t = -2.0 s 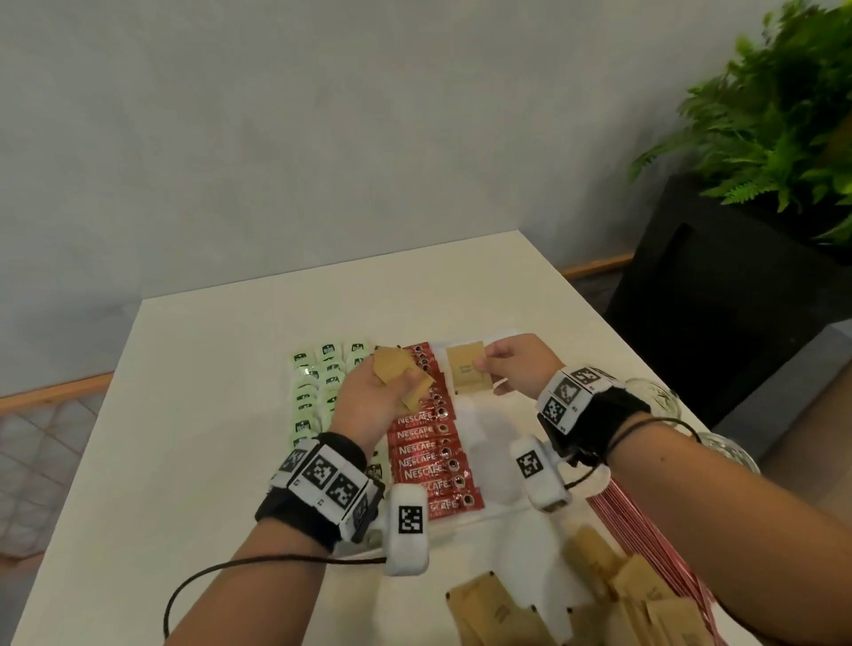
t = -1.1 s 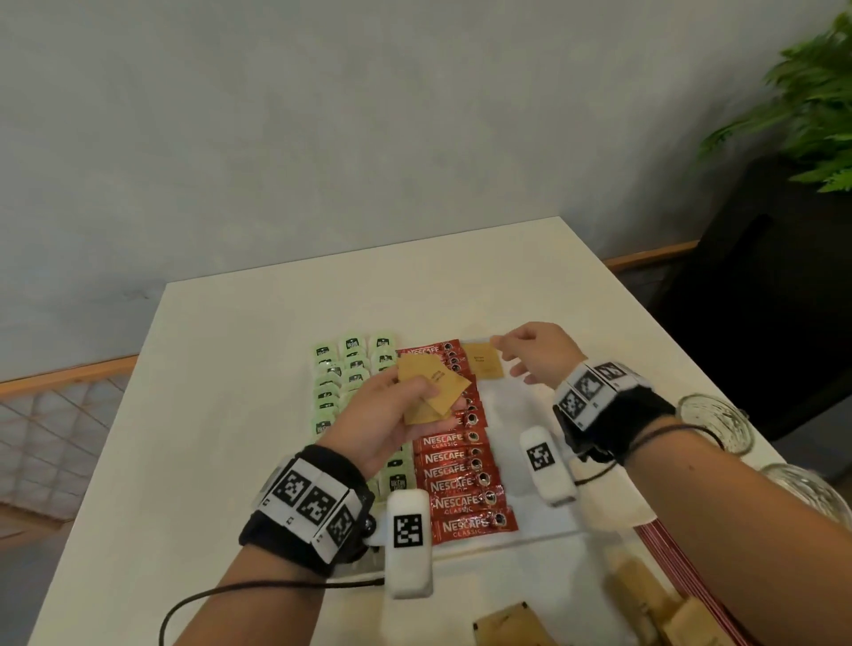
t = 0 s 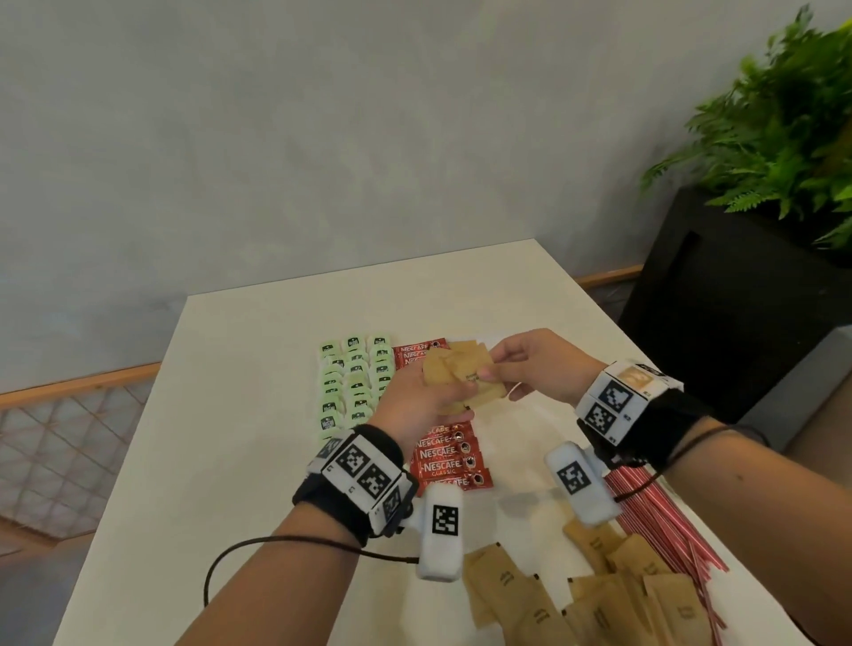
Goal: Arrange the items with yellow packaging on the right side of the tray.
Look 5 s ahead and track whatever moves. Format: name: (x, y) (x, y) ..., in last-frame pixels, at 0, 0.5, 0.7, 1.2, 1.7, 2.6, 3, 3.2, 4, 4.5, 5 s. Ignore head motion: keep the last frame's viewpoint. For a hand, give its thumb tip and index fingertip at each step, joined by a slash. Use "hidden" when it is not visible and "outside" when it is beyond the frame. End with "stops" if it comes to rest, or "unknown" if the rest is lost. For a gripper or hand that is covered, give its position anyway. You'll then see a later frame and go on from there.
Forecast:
yellow-brown sugar packet: (477, 373) (507, 351) (496, 350) (492, 352) (489, 345) stops
yellow-brown sugar packet: hidden hidden hidden hidden (466, 367) (475, 360) (491, 370) (478, 369) hidden hidden (471, 370)
yellow-brown sugar packet: hidden hidden hidden hidden hidden hidden (406, 352) (402, 352) (446, 357) (470, 349) (505, 362)
stack of yellow-brown sugar packets: (442, 373) (420, 368) (411, 361) (420, 373) (433, 375) (441, 360) hidden hidden hidden hidden hidden
left hand: (479, 390)/(473, 362) (426, 370)/(427, 356) (416, 362)/(418, 349) (418, 368)/(424, 362) (450, 377)/(454, 368) (471, 364)/(473, 353) (406, 339)/(415, 342) (400, 337)/(409, 339) (439, 351)/(440, 349) (476, 351)/(474, 346) (447, 336)/(448, 324)
right hand: (478, 373)/(484, 371) (510, 353)/(517, 357) (497, 355)/(510, 360) (494, 339)/(509, 342) (472, 371)/(471, 370) (478, 367)/(486, 371) (499, 366)/(501, 368) (485, 370)/(489, 375) (468, 343)/(470, 361) (482, 343)/(481, 346) (516, 359)/(518, 361)

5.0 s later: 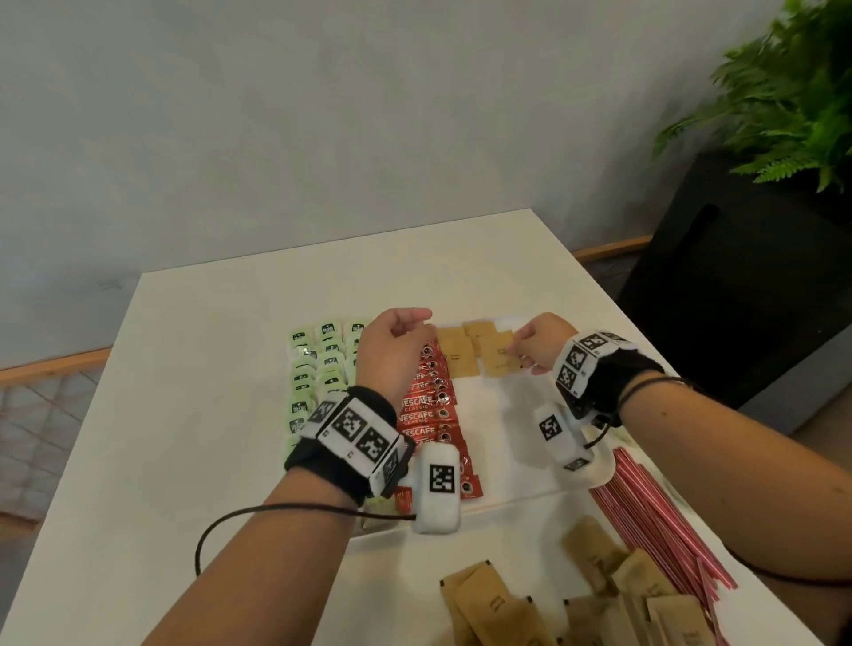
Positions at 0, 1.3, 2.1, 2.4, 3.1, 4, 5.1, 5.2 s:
stack of yellow-brown sugar packets: hidden (491, 592) (535, 580) (524, 562) (457, 546) (490, 552) (417, 457) (409, 442)
left hand: (433, 329)/(433, 314) (520, 640)/(455, 536) (526, 582)/(538, 562) (517, 544)/(544, 552) (477, 543)/(493, 526) (519, 572)/(519, 562) (429, 444)/(443, 428) (421, 437)/(431, 416)
right hand: (510, 348)/(512, 352) outside/(586, 611) (570, 605)/(566, 558) (544, 577)/(531, 554) outside/(541, 597) (533, 615)/(516, 564) (523, 401)/(524, 403) (507, 396)/(512, 401)

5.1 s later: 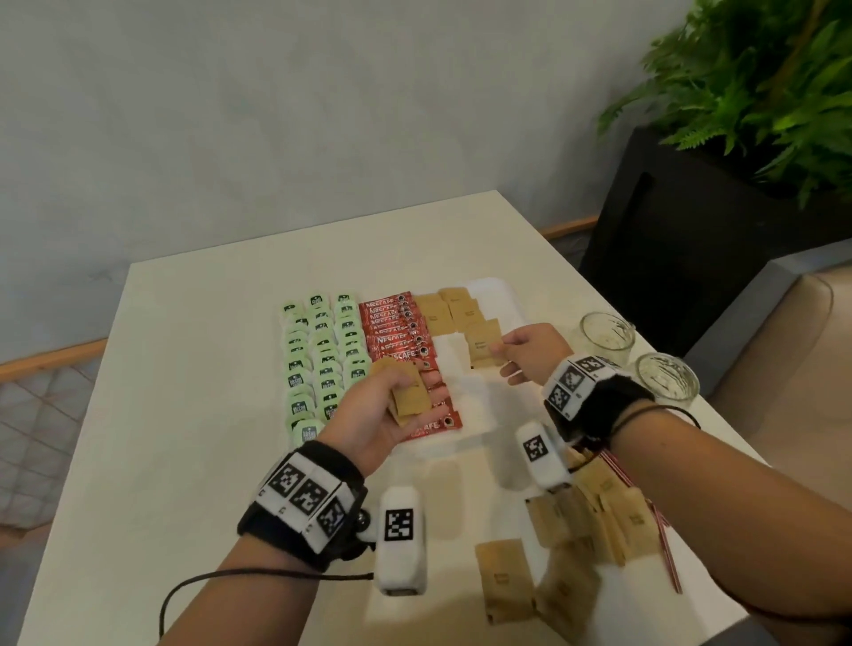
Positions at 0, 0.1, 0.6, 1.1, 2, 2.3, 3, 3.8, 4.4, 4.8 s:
stack of yellow-brown sugar packets: (403, 389) (396, 379) (381, 364) (403, 354) (437, 366) (418, 363) (397, 355) (404, 361) (421, 355) hidden
yellow-brown sugar packet: (485, 344) (474, 341) (444, 326) stops
yellow-brown sugar packet: hidden hidden hidden hidden (474, 367) (477, 340) (472, 320) stops
left hand: (413, 377)/(424, 365) (406, 373)/(414, 357) (392, 361)/(394, 350) (421, 352)/(418, 340) (464, 371)/(467, 370) (438, 344)/(443, 347) (398, 337)/(413, 338) (422, 362)/(434, 355) (448, 359)/(451, 358) (384, 348)/(396, 354)
right hand: (493, 346)/(494, 349) (480, 346)/(485, 351) (447, 326)/(459, 338) (437, 341)/(440, 350) (471, 350)/(479, 328) (489, 341)/(494, 349) (482, 318)/(489, 326) (470, 365)/(489, 359) (476, 352)/(481, 357) (475, 350)/(481, 355)

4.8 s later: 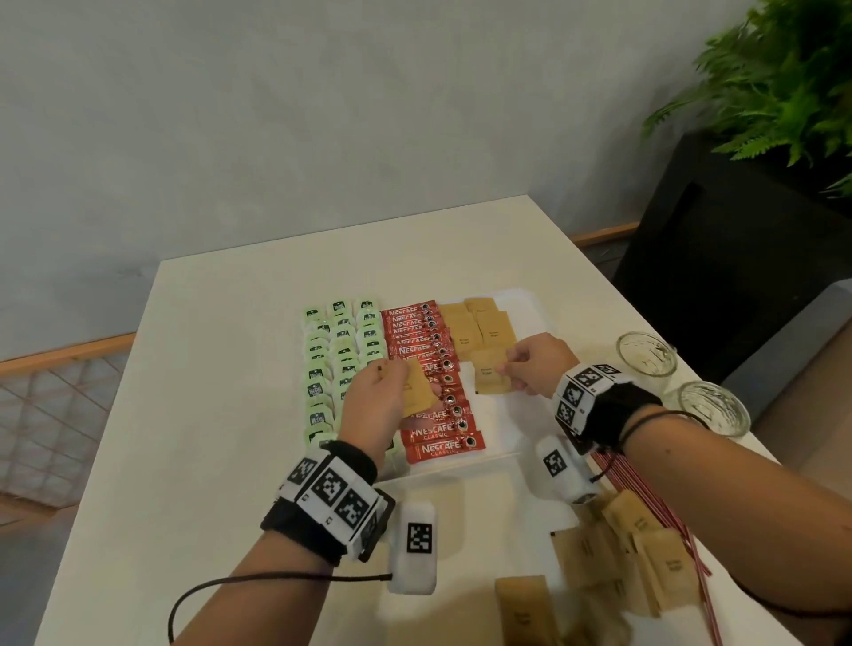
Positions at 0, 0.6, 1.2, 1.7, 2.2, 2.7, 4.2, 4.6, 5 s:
yellow-brown sugar packet: (493, 372) (472, 353) stops
yellow-brown sugar packet: (417, 389) (419, 374) (470, 349) (507, 346) stops
stack of yellow-brown sugar packets: hidden hidden hidden hidden hidden hidden (523, 499) (501, 536) (554, 494)
left hand: (407, 363)/(419, 370) (406, 351)/(417, 357) (465, 350)/(466, 355) (430, 325)/(441, 331) (437, 353)/(446, 363) (534, 551)/(519, 520) (548, 486)/(556, 488) (519, 526)/(528, 498) (577, 475)/(582, 476)
right hand: (501, 367)/(508, 372) (478, 347)/(494, 350) (480, 349)/(489, 346) (521, 337)/(524, 335) (513, 342)/(528, 329) (573, 518)/(573, 496) (575, 554)/(568, 475) (577, 566)/(575, 531) (587, 490)/(582, 472)

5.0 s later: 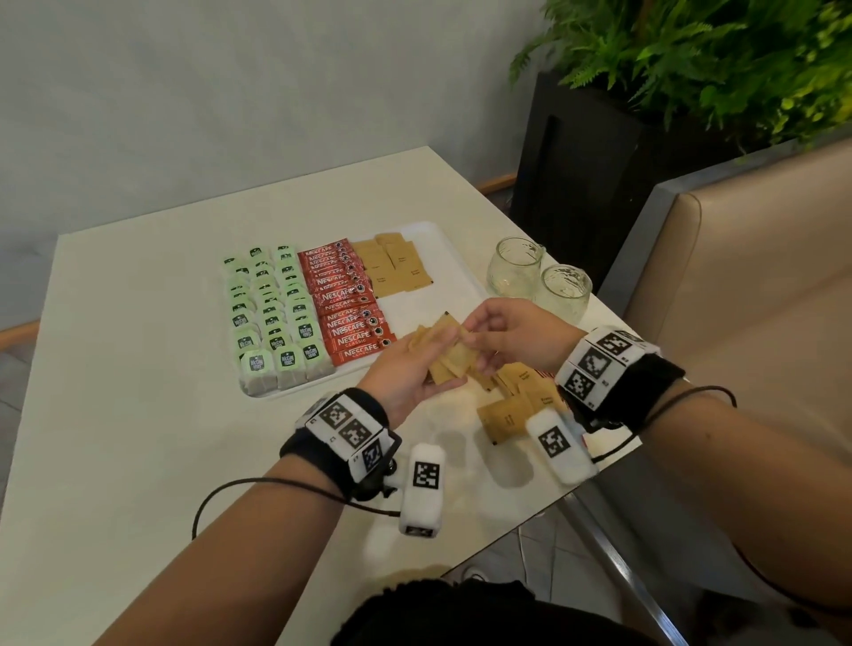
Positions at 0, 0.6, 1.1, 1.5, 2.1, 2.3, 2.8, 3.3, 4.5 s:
stack of yellow-brown sugar packets: (443, 350) (436, 368) (432, 365) (412, 330) (337, 295) (330, 291) (350, 289) (335, 285) (349, 282)
yellow-brown sugar packet: hidden (515, 372) (489, 352) (443, 316) (400, 294) (393, 293) stops
left hand: (455, 327)/(464, 334) (450, 358)/(453, 342) (453, 363)/(448, 341) (433, 326)/(426, 311) (335, 277)/(343, 272) (327, 275)/(335, 275) (352, 275)/(352, 272) (359, 281)/(361, 273) (354, 269)/(353, 270)
right hand: (466, 340)/(465, 333) (523, 403)/(510, 357) (499, 357)/(497, 338) (446, 313)/(444, 306) (406, 286)/(411, 286) (398, 284)/(404, 282) (381, 259)/(388, 272) (409, 280)/(416, 276) (425, 279)/(430, 278)

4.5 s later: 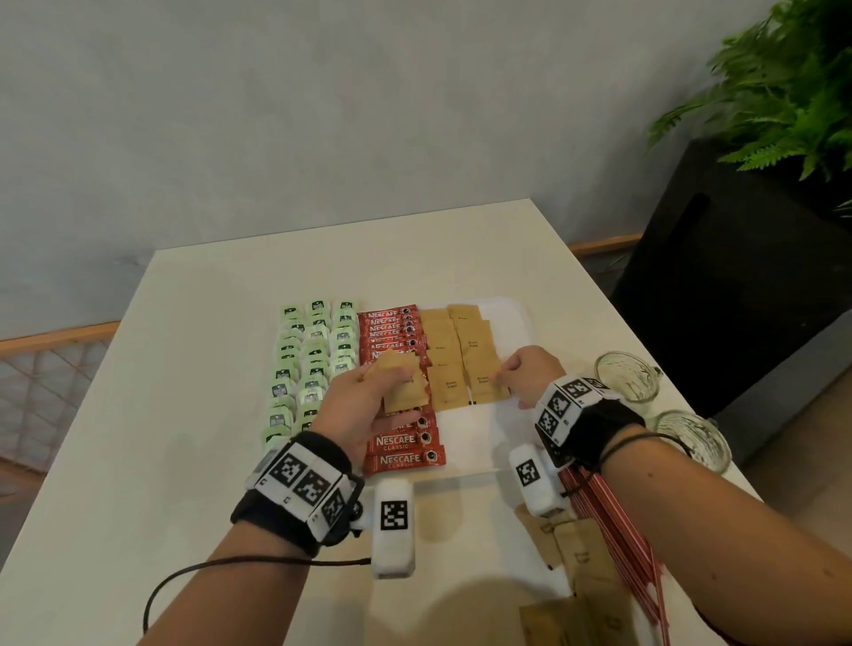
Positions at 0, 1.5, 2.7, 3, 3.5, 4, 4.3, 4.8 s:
stack of yellow-brown sugar packets: (401, 381) (421, 394) hidden hidden hidden hidden hidden hidden
yellow-brown sugar packet: hidden hidden (399, 378) (448, 371) (505, 391) (489, 399) (494, 405) (494, 405)
yellow-brown sugar packet: (607, 615) (607, 615) (607, 615) (607, 615) (607, 615) (607, 615) (607, 615) (614, 632)
left hand: (409, 368)/(410, 364) (449, 395)/(451, 388) (395, 363)/(402, 368) (445, 356)/(454, 364) (448, 368)/(445, 348) (447, 397)/(446, 391) (508, 470)/(506, 448) (560, 607)/(554, 576)
right hand: (495, 377)/(502, 380) (456, 395)/(466, 370) (455, 374)/(466, 365) (447, 376)/(456, 390) (507, 394)/(516, 396) (490, 403)/(508, 402) (532, 444)/(542, 429) outside/(601, 577)

